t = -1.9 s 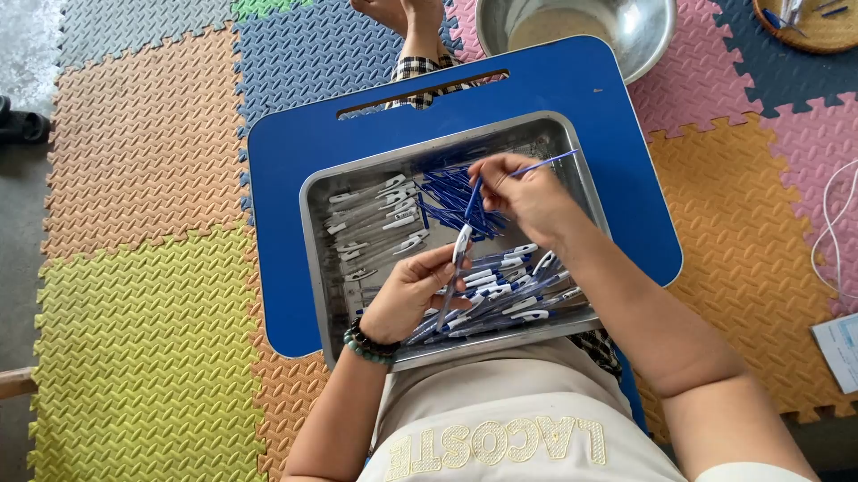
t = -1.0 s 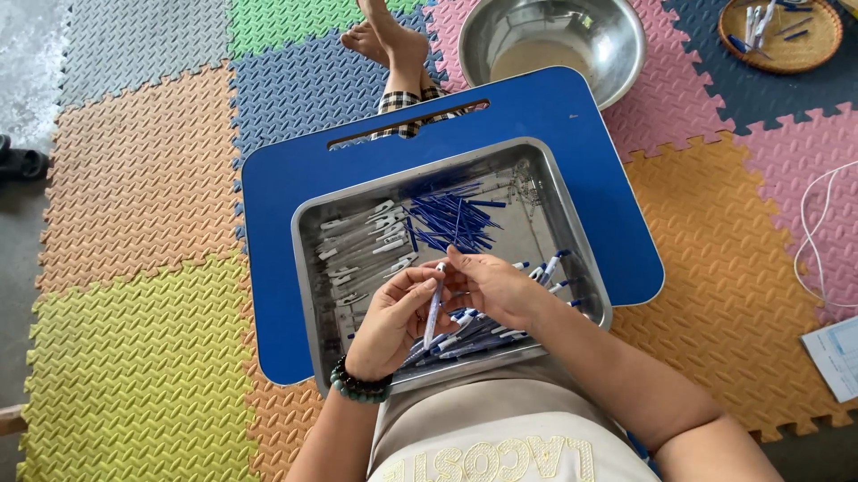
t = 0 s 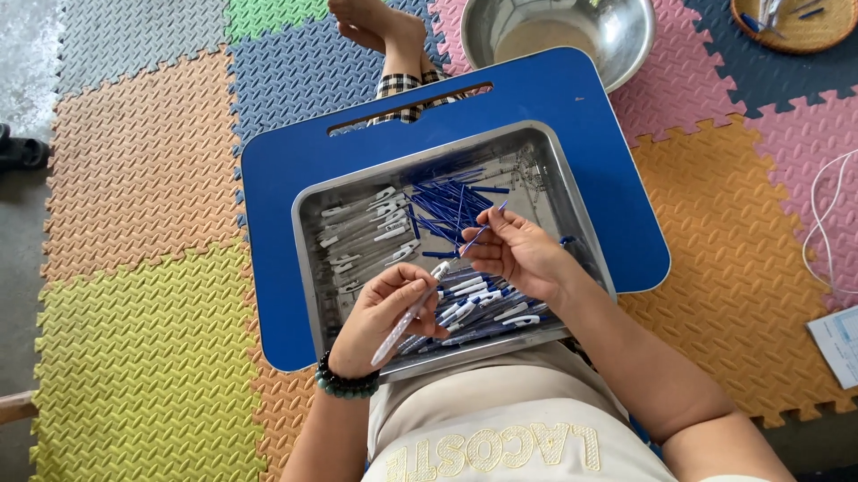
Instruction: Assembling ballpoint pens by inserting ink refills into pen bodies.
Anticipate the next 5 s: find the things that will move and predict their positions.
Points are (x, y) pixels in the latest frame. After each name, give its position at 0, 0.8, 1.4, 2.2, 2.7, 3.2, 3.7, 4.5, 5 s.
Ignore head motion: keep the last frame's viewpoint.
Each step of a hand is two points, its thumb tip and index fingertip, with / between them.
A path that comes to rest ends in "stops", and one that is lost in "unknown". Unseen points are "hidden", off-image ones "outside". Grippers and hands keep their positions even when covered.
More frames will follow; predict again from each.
clear pen body with white clip: (410, 315) (359, 207) (359, 204) hidden hidden hidden hidden hidden hidden
clear pen body with white clip: hidden hidden (486, 261) (469, 255) (439, 257) (427, 256) (442, 264) (441, 265) (440, 272)
thin blue ink refill: (481, 233) (505, 182) (523, 145) (528, 164) (519, 191) (477, 210) (478, 242) (479, 256) (469, 211)
left hand: (419, 281)/(430, 281) (362, 218)/(372, 208) (428, 247)/(427, 242) (470, 258)/(470, 252) (439, 256)/(441, 238) (421, 251)/(414, 223) (435, 265)/(430, 236) stops
right hand: (498, 209)/(484, 218) (455, 251)/(459, 254) (525, 150)/(526, 143) (515, 163)/(514, 165) (517, 181)/(507, 195) (454, 227)/(462, 216) (441, 249)/(448, 246) (440, 257)/(445, 254) (469, 239)/(467, 200)

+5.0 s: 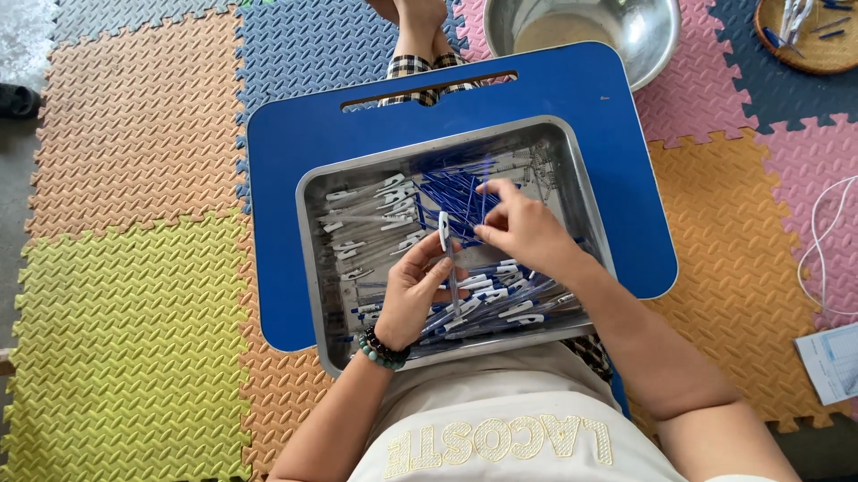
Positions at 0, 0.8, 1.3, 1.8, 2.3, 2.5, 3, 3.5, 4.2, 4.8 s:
clear pen body with white clip: (450, 264) (464, 283) (460, 286) (453, 284) (428, 251) (357, 201) (365, 189) hidden hidden hidden
thin blue ink refill: hidden (489, 217) (471, 209) (475, 214) (511, 180) (563, 138) (579, 127) (562, 168) (510, 222) (498, 234)
left hand: (446, 260)/(444, 229) (465, 282)/(470, 253) (459, 279)/(460, 243) (451, 272)/(454, 243) (429, 250)/(429, 218) (362, 199)/(365, 189) (412, 237)/(413, 224) (450, 264)/(468, 251) (454, 256)/(461, 226) (453, 258)/(453, 224)
right hand: (482, 233)/(483, 194) (551, 142)/(535, 143) (477, 199)/(477, 203) (471, 220)/(468, 228) (508, 177)/(503, 185) (554, 143)/(552, 147) (567, 135)/(560, 138) (527, 174)/(536, 172) (467, 237)/(477, 229) (463, 240)/(473, 237)

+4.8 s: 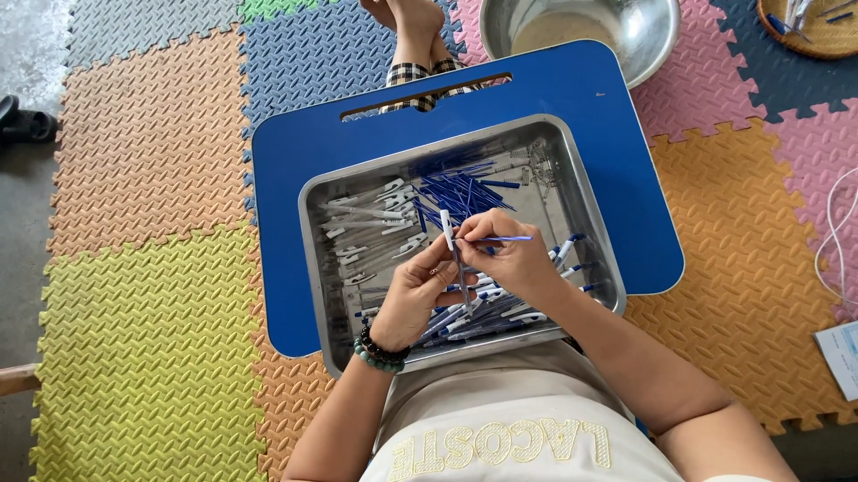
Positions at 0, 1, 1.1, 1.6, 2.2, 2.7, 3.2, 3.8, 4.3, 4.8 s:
clear pen body with white clip: (456, 258) (464, 281) (459, 284) (444, 288) (427, 309) (364, 201) (362, 199) hidden hidden hidden
clear pen body with white clip: hidden hidden hidden hidden hidden hidden (473, 272) (473, 271) (457, 244) (460, 259)
thin blue ink refill: hidden hidden hidden hidden (475, 218) (552, 142) (555, 143) (562, 139) (531, 183) (501, 226)
left hand: (452, 264)/(452, 230) (462, 285)/(470, 249) (455, 290)/(467, 254) (438, 282)/(451, 250) (430, 286)/(446, 272) (368, 206)/(379, 187) (380, 205)/(376, 180) (458, 271)/(466, 264) (457, 264)/(454, 222) (467, 271)/(460, 235)
right hand: (459, 247)/(470, 243) (480, 212)/(480, 225) (493, 194)/(485, 208) (484, 203)/(474, 203) (478, 219)/(467, 221) (541, 156)/(540, 152) (547, 146)/(543, 149) (551, 142)/(548, 140) (497, 198)/(503, 194) (465, 244)/(475, 232)

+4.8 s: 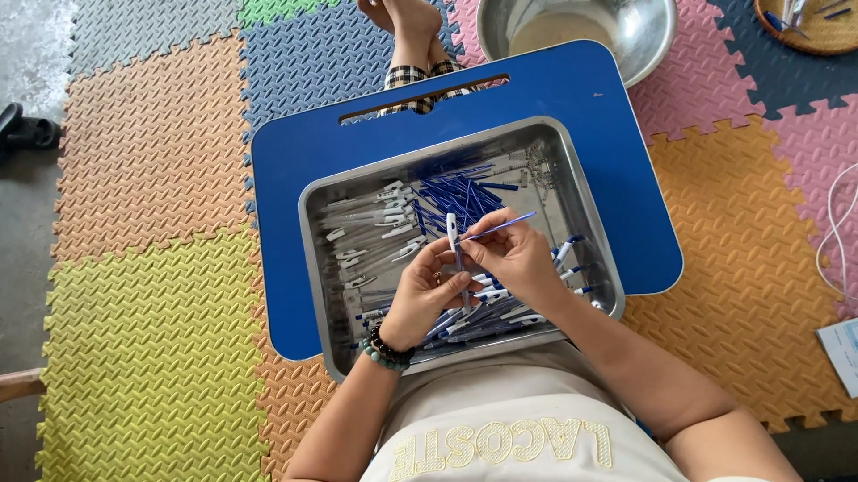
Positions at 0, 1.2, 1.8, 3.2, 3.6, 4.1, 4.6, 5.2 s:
clear pen body with white clip: (459, 261) (455, 259) (474, 282) (454, 281) (359, 204) (365, 206) (366, 205) hidden
thin blue ink refill: hidden hidden hidden (494, 204) (543, 149) (557, 128) (521, 219) (529, 193)
left hand: (466, 273)/(459, 237) (460, 272)/(454, 233) (477, 298)/(479, 255) (453, 289)/(456, 244) (346, 208)/(350, 205) (353, 214)/(364, 197) (452, 264)/(449, 266) (435, 276)/(432, 278)
right hand: (463, 246)/(473, 234) (488, 248)/(493, 184) (502, 180)/(492, 193) (496, 192)/(490, 202) (535, 152)/(543, 158) (552, 130)/(552, 136) (545, 230)/(528, 219) (539, 207)/(539, 204)

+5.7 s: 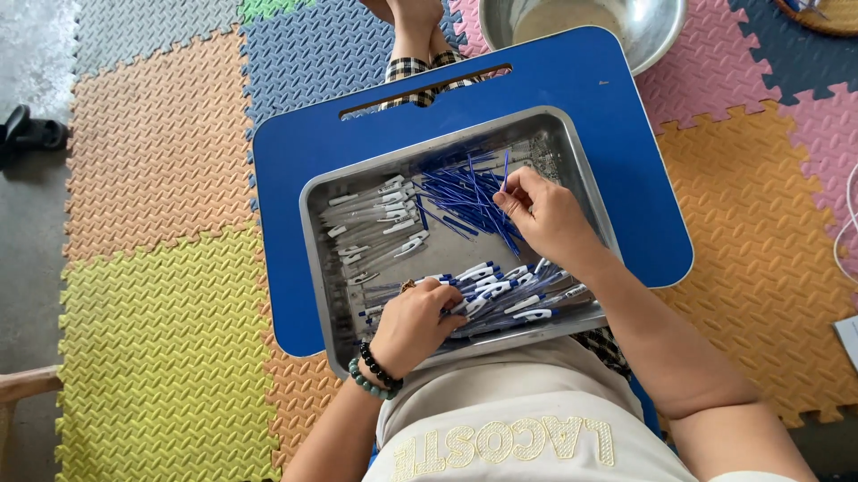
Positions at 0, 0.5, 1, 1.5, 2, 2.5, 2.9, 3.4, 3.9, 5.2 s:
clear pen body with white clip: hidden (442, 286) (446, 268) (449, 270) (447, 265) (462, 279) (463, 302) (464, 296) (457, 283) (405, 262)
thin blue ink refill: (505, 178) (511, 190) (493, 233) (492, 241) (484, 257) (514, 211) (546, 191) (533, 198) (564, 190) (539, 194)
thin blue ink refill: hidden hidden hidden hidden hidden hidden (487, 242) (482, 254) (466, 245) (441, 247)
short blue pen plunger: hidden hidden hidden hidden hidden (465, 224) (504, 204) (500, 207) (525, 184) (491, 256)
left hand: (464, 323)/(457, 303) (433, 245)/(444, 234) (443, 261)/(441, 227) (448, 264)/(447, 228) (449, 262)/(442, 226) (460, 274)/(461, 242) (464, 298)/(473, 267) (462, 288)/(471, 260) (453, 269)/(454, 247) (413, 265)/(412, 249)
right hand: (496, 196)/(503, 196) (480, 214)/(486, 207) (455, 251)/(465, 240) (454, 257)/(460, 247) (450, 256)/(453, 250) (474, 221)/(471, 219) (524, 174)/(510, 178) (509, 181)/(504, 187) (548, 161)/(542, 166) (500, 191)/(506, 198)

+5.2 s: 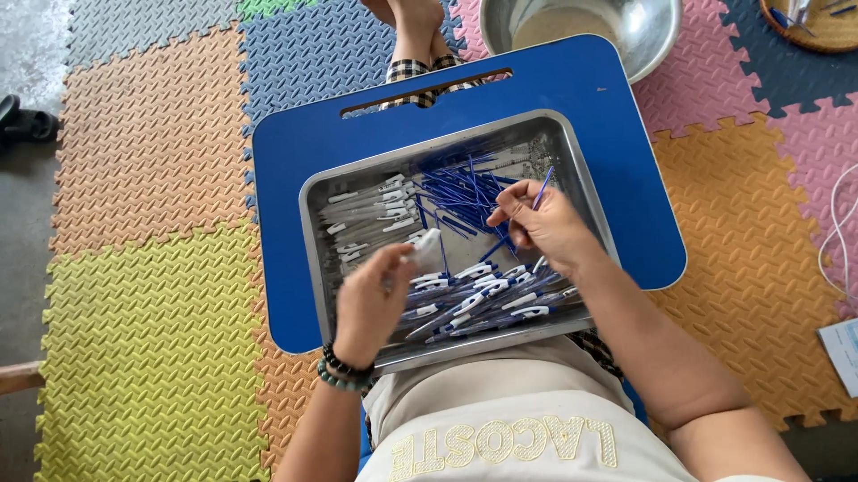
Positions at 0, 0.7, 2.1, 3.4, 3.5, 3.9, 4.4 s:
thin blue ink refill: (539, 195) (526, 169) (523, 188) (509, 269) (511, 267) (516, 264) (500, 238)
left hand: (412, 266)/(412, 249) (402, 251)/(377, 211) (402, 248)/(383, 209) (376, 311)/(380, 285) (377, 308)/(379, 289) (380, 310)/(379, 292) (383, 304)/(380, 292)
right hand: (500, 192)/(505, 199) (509, 174)/(510, 173) (510, 197)/(514, 196) (512, 280)/(503, 266) (512, 276)/(507, 266) (519, 279)/(522, 266) (504, 249)/(491, 231)

